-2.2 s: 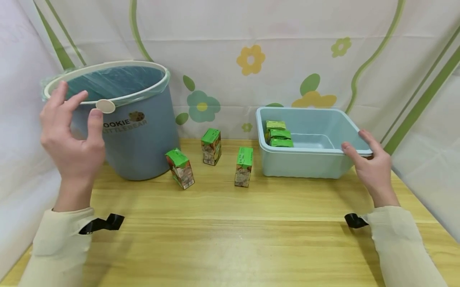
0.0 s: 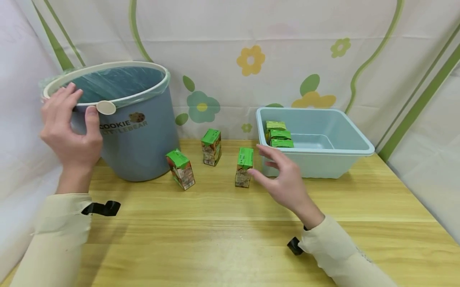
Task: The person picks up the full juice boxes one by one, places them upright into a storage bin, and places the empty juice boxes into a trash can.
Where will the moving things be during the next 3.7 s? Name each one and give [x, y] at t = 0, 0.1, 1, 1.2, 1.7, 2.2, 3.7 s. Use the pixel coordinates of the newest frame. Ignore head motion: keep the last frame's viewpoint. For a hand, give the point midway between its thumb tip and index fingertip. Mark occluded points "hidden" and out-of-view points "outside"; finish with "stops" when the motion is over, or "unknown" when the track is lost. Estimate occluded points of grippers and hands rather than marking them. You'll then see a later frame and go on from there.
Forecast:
green-topped pineapple juice box: [244, 167] [244, 167] [241, 166] [238, 166] [233, 168] [221, 136] [159, 53]
right hand: [253, 159] [247, 159] [235, 160] [231, 161] [233, 161] [225, 130] [178, 47]

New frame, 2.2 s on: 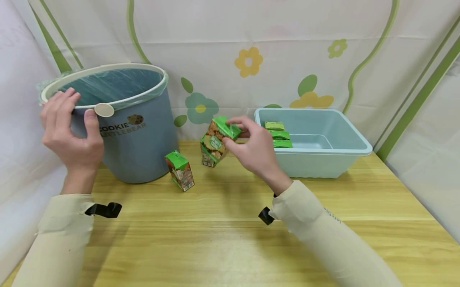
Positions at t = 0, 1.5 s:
green-topped pineapple juice box: [219, 137] [157, 55]
right hand: [224, 131] [176, 49]

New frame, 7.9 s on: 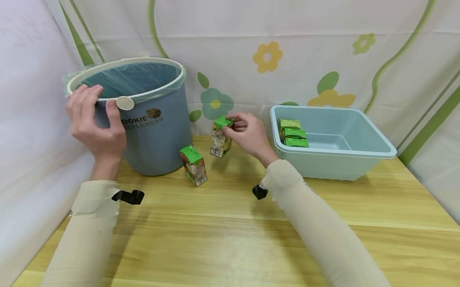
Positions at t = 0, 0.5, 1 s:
green-topped juice box: [221, 136] [215, 119] [206, 100]
right hand: [223, 123] [219, 105] [211, 83]

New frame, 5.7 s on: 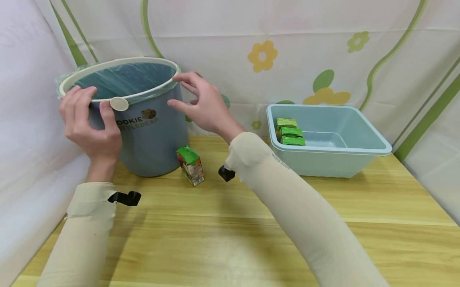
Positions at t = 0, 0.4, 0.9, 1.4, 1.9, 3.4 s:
green-topped red apple juice box: [190, 166] [190, 166] [190, 166] [190, 165] [194, 165] [187, 85]

